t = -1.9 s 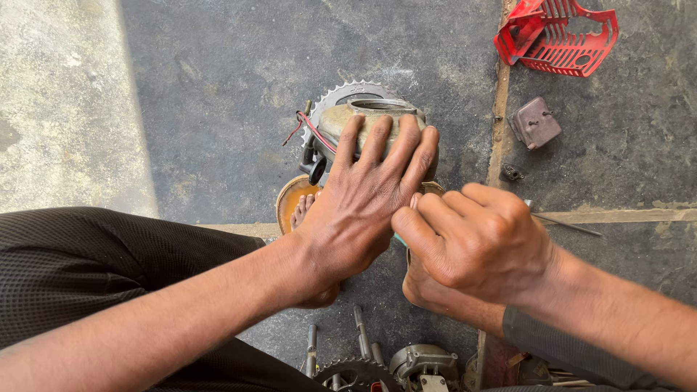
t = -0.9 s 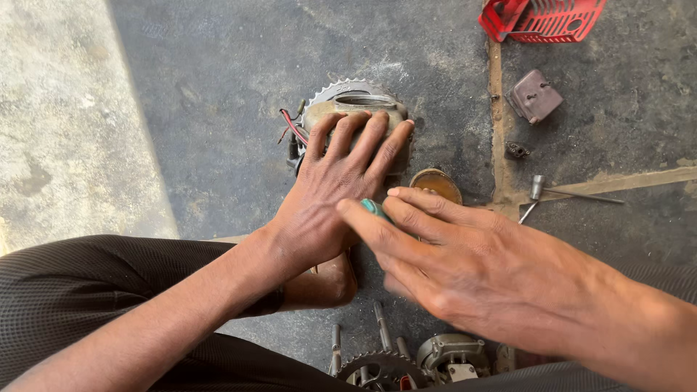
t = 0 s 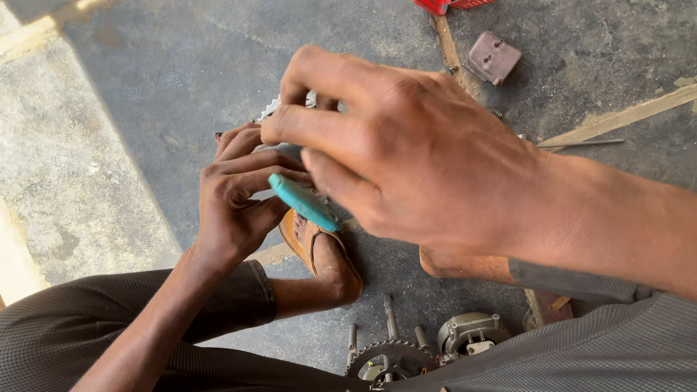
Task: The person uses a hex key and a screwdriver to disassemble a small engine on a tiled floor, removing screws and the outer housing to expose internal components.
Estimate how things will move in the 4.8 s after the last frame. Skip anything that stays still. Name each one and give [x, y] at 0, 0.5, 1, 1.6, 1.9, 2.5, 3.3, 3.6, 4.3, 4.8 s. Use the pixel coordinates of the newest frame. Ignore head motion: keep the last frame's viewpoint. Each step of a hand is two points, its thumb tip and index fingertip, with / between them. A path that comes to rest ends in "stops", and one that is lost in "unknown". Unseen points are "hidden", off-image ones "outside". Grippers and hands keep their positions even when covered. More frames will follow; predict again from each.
teal T-handle hex key: [304, 203] [287, 216] [284, 245] [298, 245] [290, 244] [291, 243] [280, 252] [297, 250] [284, 234] [267, 244]
small metal engine: [292, 155] [281, 152] [281, 145] [284, 148] [285, 144] [282, 145] stops
left hand: [315, 195]/[314, 185] [301, 201]/[307, 185] [303, 219]/[314, 190] [311, 215]/[302, 204] [285, 229]/[320, 203] [293, 235]/[318, 190] [281, 230]/[313, 204] [288, 229]/[307, 205] [297, 234]/[315, 185] [288, 226]/[311, 195]
right hand: [296, 150]/[280, 136] [302, 143]/[285, 118] [317, 137]/[289, 111] [343, 145]/[317, 122] [361, 146]/[347, 137] [364, 152]/[348, 144] [375, 159]/[358, 150] [372, 160]/[363, 151] [376, 164]/[354, 152] [385, 164]/[353, 154]

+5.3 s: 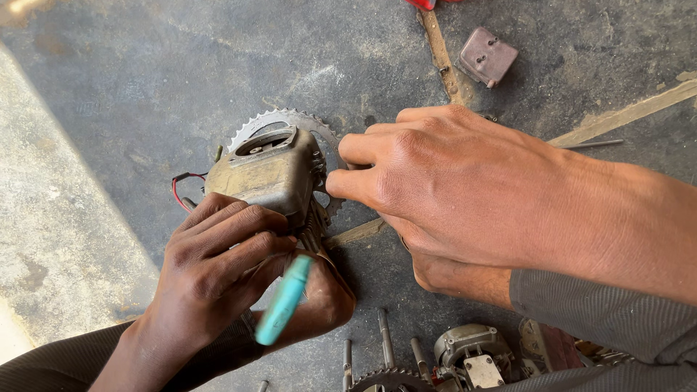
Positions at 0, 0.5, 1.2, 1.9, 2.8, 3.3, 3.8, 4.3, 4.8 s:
teal T-handle hex key: [283, 299] [275, 286] [262, 297] [254, 300] [260, 303] [258, 299] [279, 313] [244, 298] [291, 301]
left hand: [289, 268]/[294, 240] [290, 269]/[296, 239] [279, 270]/[293, 237] [281, 276]/[289, 235] [286, 271]/[293, 240] [284, 270]/[293, 240] [297, 261]/[297, 242] [286, 281]/[296, 236] [302, 257]/[296, 236]
right hand: [385, 204]/[349, 185] [395, 200]/[349, 184] [398, 213]/[345, 194] [396, 216]/[352, 193] [391, 229]/[336, 198] [392, 229]/[339, 201] [388, 223]/[349, 201] [395, 233]/[339, 200] [315, 250]/[270, 221]

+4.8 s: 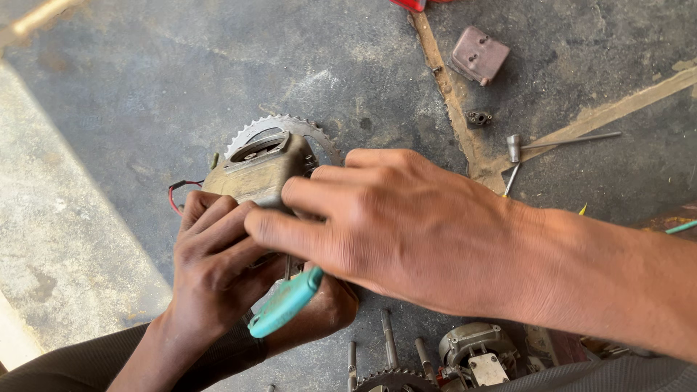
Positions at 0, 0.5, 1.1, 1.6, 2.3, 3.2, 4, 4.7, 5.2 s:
teal T-handle hex key: [285, 302] [275, 256] hidden hidden [268, 303] [288, 290] [278, 287] [280, 303] [144, 217]
small metal engine: [259, 185] [263, 188] [266, 185] [260, 175] [253, 161] [242, 182] [234, 184] [242, 192] [276, 207]
left hand: [296, 258]/[288, 238] [288, 266]/[300, 229] [286, 274]/[289, 238] [284, 279]/[279, 249] [276, 287]/[269, 246] [281, 265]/[273, 243] [287, 270]/[282, 249] [285, 267]/[284, 241] [251, 233]/[239, 212]
right hand: [305, 250]/[260, 223] [275, 347]/[290, 296] [349, 328]/[327, 278] [248, 369]/[246, 319] [272, 263]/[265, 251] [293, 273]/[260, 254] [225, 244]/[207, 286] [263, 253]/[217, 249] [317, 198]/[283, 180]

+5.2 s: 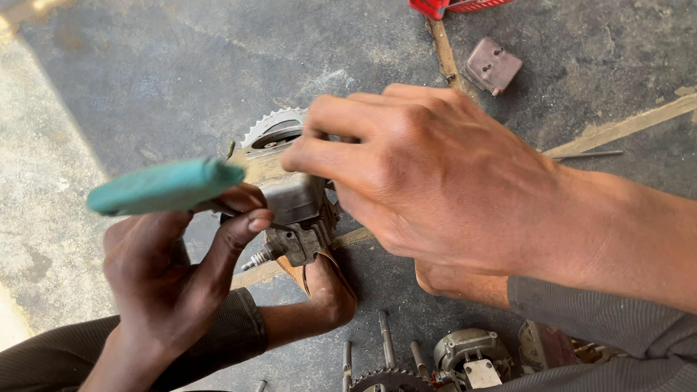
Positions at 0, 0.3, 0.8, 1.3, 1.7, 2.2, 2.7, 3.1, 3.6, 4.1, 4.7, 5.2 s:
teal T-handle hex key: [166, 187] [143, 90] outside outside outside [130, 228] [86, 263] [213, 191] [275, 193] [292, 199] [316, 236] [319, 241]
small metal engine: [285, 194] [285, 194] [286, 237] [363, 252] [489, 354] [431, 346] [367, 345] [349, 306] [356, 293] [379, 352] [344, 366] [348, 374]
left hand: [266, 212]/[257, 191] [181, 169]/[198, 145] outside/[29, 143] outside outside [209, 357]/[216, 251] [85, 321]/[197, 265] [229, 236]/[275, 217] [268, 229]/[303, 190] [231, 237]/[319, 214] [273, 234]/[334, 251] [291, 236]/[352, 259]
right hand: [334, 182]/[302, 162] [325, 270]/[262, 176] [311, 277]/[250, 243] outside/[403, 219] outside/[504, 295] [545, 332]/[478, 274] [541, 308]/[479, 274] [531, 329]/[430, 276] [471, 349]/[467, 254] outside/[491, 308] [452, 386]/[453, 319] outside/[412, 350]

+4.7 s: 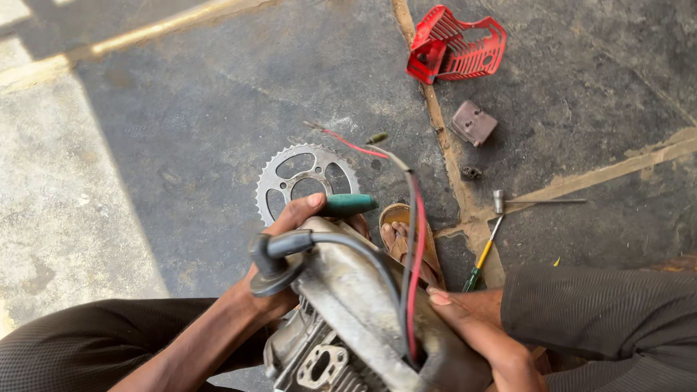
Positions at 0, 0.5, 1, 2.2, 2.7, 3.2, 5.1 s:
teal T-handle hex key: [346, 205] [347, 212] [351, 202] hidden [348, 231] [354, 189] [234, 127]
small metal engine: [359, 321] [361, 325] [384, 317] [408, 308] [395, 316] [349, 318] [484, 172]
left hand: [316, 195]/[357, 222] [327, 202]/[369, 233] [329, 222]/[348, 224] [328, 228]/[363, 250] [312, 230]/[353, 250] [313, 215]/[345, 207] [251, 157]/[259, 151]
right hand: [450, 350]/[449, 298] [429, 388]/[414, 322] [503, 346]/[463, 272] [498, 340]/[516, 257] [510, 317]/[497, 281] [405, 380]/[418, 307] [503, 294]/[443, 257]

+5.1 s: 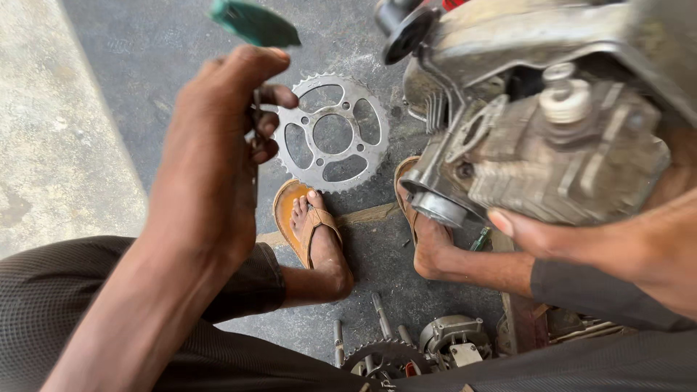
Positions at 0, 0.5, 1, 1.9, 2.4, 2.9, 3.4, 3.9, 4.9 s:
teal T-handle hex key: [256, 27] [221, 124] [253, 80] [241, 118] [244, 135] [242, 120] [400, 35] outside outside
small metal engine: [544, 114] [361, 132] [355, 121] [313, 161] [334, 153] [323, 145] [382, 97] [382, 97] [344, 113]
left hand: [277, 67]/[283, 67] [167, 76]/[202, 87] [259, 87]/[268, 96] [265, 128]/[268, 123] [263, 130]/[267, 118] [286, 112]/[292, 93] [367, 97]/[388, 66] [441, 120]/[461, 49] [333, 128]/[400, 66]
right hand: [544, 253]/[483, 209] [367, 194]/[372, 82] [374, 156]/[359, 123] [421, 229]/[408, 222] [423, 210]/[417, 206] [431, 105]/[432, 99] [547, 34]/[545, 32] [507, 43]/[505, 36] [440, 4]/outside

